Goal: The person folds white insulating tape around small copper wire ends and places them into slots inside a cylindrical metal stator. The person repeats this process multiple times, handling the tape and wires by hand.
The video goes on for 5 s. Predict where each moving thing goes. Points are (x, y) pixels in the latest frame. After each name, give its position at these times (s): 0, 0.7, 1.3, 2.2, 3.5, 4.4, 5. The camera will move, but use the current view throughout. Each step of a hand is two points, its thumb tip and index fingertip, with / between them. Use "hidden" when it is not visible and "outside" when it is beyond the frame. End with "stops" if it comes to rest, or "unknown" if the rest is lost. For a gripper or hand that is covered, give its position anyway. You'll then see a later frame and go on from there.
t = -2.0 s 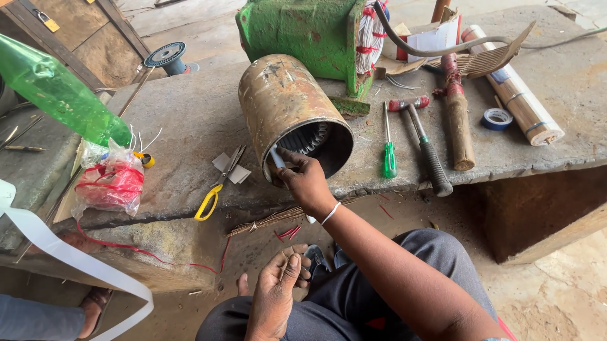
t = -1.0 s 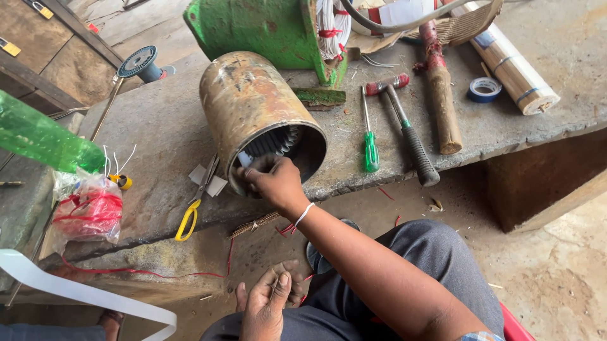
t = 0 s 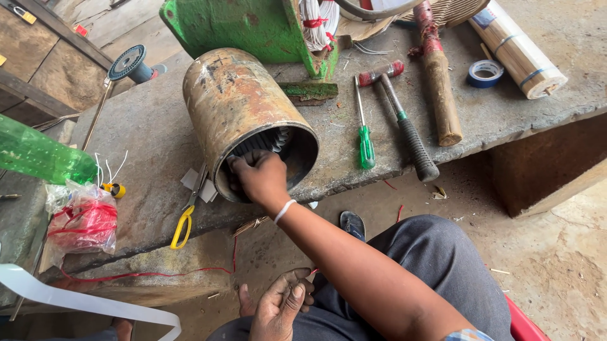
white insulating strip: (191, 179) (191, 179) (191, 179) (192, 180) (325, 288) (335, 300) (336, 302)
left hand: (299, 286)/(309, 275) (308, 288)/(315, 276) (309, 287)/(315, 277) (202, 202)/(207, 193) (296, 241)/(300, 235) (318, 271)/(315, 258) (319, 275)/(314, 264)
right hand: (231, 158)/(238, 173) (232, 168)/(243, 164) (232, 164)/(245, 160) (315, 226)/(316, 219) (313, 284)/(293, 262) (333, 266)/(329, 260) (336, 265)/(330, 254)

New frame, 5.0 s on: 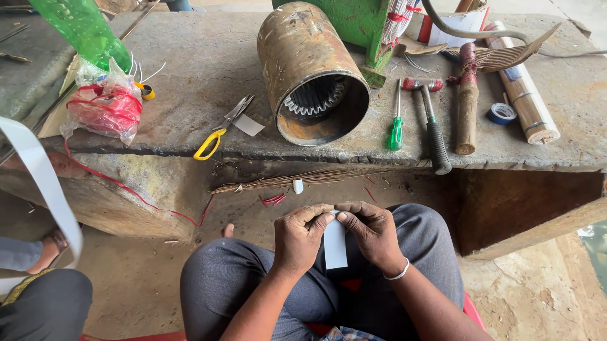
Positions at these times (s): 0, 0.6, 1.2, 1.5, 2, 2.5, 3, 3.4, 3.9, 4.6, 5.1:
white insulating strip: (335, 243) (330, 244) (328, 233) (330, 237) (333, 237) (334, 238) (335, 235) (336, 234) (327, 232) (334, 220) (328, 219)
left hand: (333, 214)/(330, 206) (330, 214)/(328, 209) (329, 212)/(332, 211) (325, 212)/(330, 211) (326, 212)/(331, 211) (327, 211)/(332, 211) (330, 212)/(334, 214) (332, 214)/(336, 215) (327, 211)/(328, 212) (334, 213)/(332, 218) (323, 206)/(321, 207)

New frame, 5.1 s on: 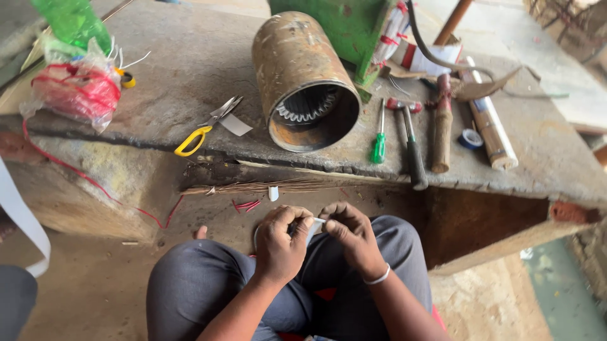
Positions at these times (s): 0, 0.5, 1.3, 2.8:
white insulating strip: (314, 228) (322, 237) (334, 263) (319, 226)
left hand: (311, 214)/(308, 215) (316, 225)/(315, 222) (329, 239)/(333, 226) (316, 218)/(313, 218)
right hand: (329, 224)/(327, 218) (325, 228)/(327, 224) (333, 235)/(337, 222) (330, 221)/(330, 217)

